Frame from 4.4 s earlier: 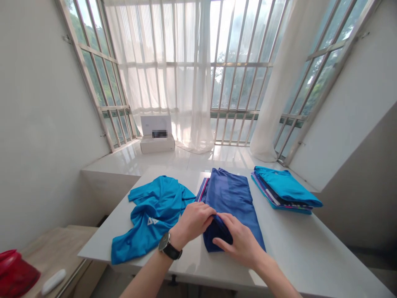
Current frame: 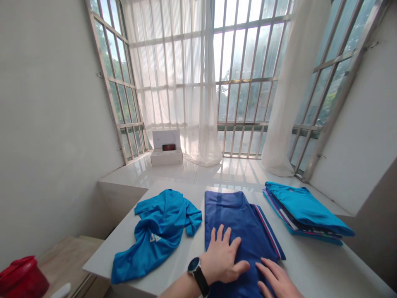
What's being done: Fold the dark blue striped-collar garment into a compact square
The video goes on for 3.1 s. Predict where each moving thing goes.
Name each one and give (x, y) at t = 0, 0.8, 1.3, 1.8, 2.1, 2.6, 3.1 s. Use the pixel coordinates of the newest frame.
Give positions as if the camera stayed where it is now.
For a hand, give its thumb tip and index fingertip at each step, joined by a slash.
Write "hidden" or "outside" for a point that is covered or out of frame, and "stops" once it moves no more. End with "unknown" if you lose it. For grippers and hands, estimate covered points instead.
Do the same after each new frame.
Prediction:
dark blue striped-collar garment: (236, 236) (229, 242) (229, 242) (231, 238) stops
left hand: (248, 264)/(241, 237) outside/(251, 282) outside/(248, 273) (242, 255)/(238, 264) (242, 248)/(239, 262) (244, 257)/(247, 264) outside/(258, 283)

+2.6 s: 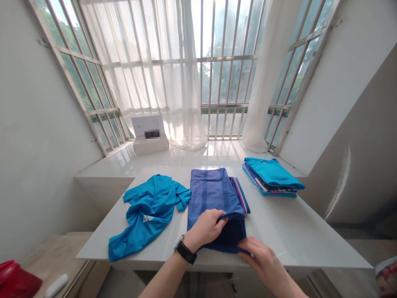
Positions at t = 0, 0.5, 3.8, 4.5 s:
left hand: (227, 218)/(229, 222) (231, 245)/(238, 233) (202, 239)/(206, 235) (202, 228)/(204, 228)
right hand: (240, 252)/(236, 251) (246, 234)/(247, 223) (245, 236)/(243, 227) (246, 233)/(245, 225)

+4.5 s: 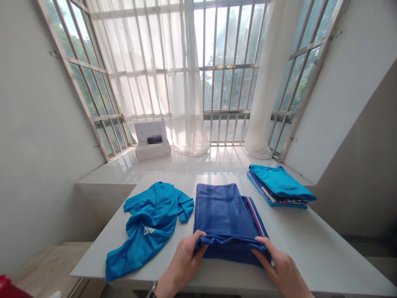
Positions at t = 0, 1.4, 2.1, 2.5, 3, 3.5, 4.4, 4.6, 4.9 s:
dark blue striped-collar garment: (226, 221) (224, 215) (222, 211) (220, 209) stops
left hand: (207, 243)/(208, 243) (203, 209)/(203, 214) (216, 221)/(214, 206) (214, 213)/(211, 209) (207, 211)/(204, 208) (207, 211)/(208, 206) (203, 204)/(202, 209) stops
right hand: (255, 250)/(253, 240) (239, 214)/(243, 217) (224, 225)/(226, 208) (220, 213)/(221, 207) (219, 212)/(219, 208) (219, 210)/(219, 207) (221, 207)/(220, 208) (223, 206)/(221, 208) (224, 205)/(223, 204)

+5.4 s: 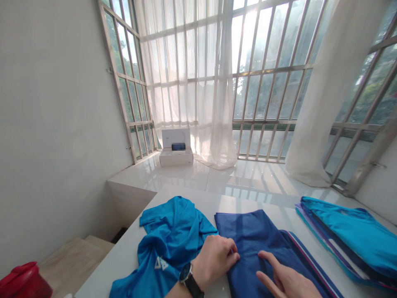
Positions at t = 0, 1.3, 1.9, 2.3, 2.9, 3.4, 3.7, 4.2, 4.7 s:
dark blue striped-collar garment: (261, 248) (262, 245) (268, 263) (277, 282) (273, 276) (271, 273) (275, 273) (272, 272) (270, 274)
left hand: (239, 258)/(238, 257) outside outside/(260, 293) (253, 256)/(255, 248) (252, 267)/(249, 244) (243, 249)/(245, 235) (241, 246)/(238, 223) (248, 229)/(240, 221) (245, 231)/(243, 220)
right hand: (261, 271)/(258, 255) (310, 270)/(289, 250) outside/(284, 289) (290, 269)/(284, 245) (282, 272)/(275, 247) (292, 259)/(279, 239) (301, 253)/(299, 235) (301, 242)/(289, 236) (298, 253)/(286, 238)

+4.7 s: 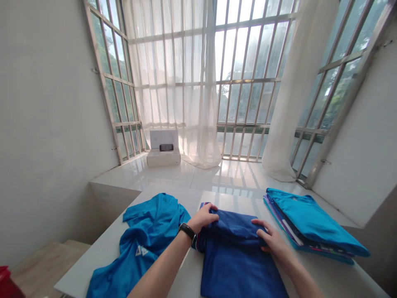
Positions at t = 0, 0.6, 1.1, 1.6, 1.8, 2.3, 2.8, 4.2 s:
dark blue striped-collar garment: (236, 251) (236, 255) (236, 271) (231, 269) (230, 267) (229, 261) (230, 256) (224, 286)
left hand: (218, 218)/(218, 210) (220, 230)/(219, 215) (216, 240)/(219, 225) (212, 237)/(214, 222) (212, 230)/(211, 218) (211, 226)/(209, 214) (221, 229)/(225, 217) outside
right hand: (257, 231)/(251, 222) (255, 232)/(252, 224) (251, 241)/(252, 238) (252, 246)/(249, 235) (252, 241)/(249, 230) (251, 234)/(250, 230) (243, 236)/(241, 222) unknown

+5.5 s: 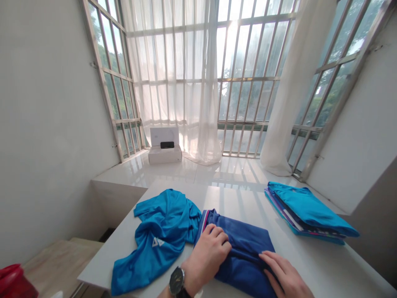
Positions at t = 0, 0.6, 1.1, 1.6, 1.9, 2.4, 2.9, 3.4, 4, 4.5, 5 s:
dark blue striped-collar garment: (241, 251) (241, 254) (243, 255) (242, 250) (246, 241) (238, 239) (239, 239) (237, 232) (239, 228) (239, 231) (239, 232)
left hand: (225, 252)/(230, 252) (222, 254)/(221, 255) (226, 247)/(232, 247) (239, 257)/(238, 232) (236, 234)/(238, 216) (230, 238)/(225, 231) (236, 239)/(240, 223) (226, 224)/(222, 210) (217, 215)/(212, 210) (217, 214)/(213, 210) (217, 219)/(220, 214)

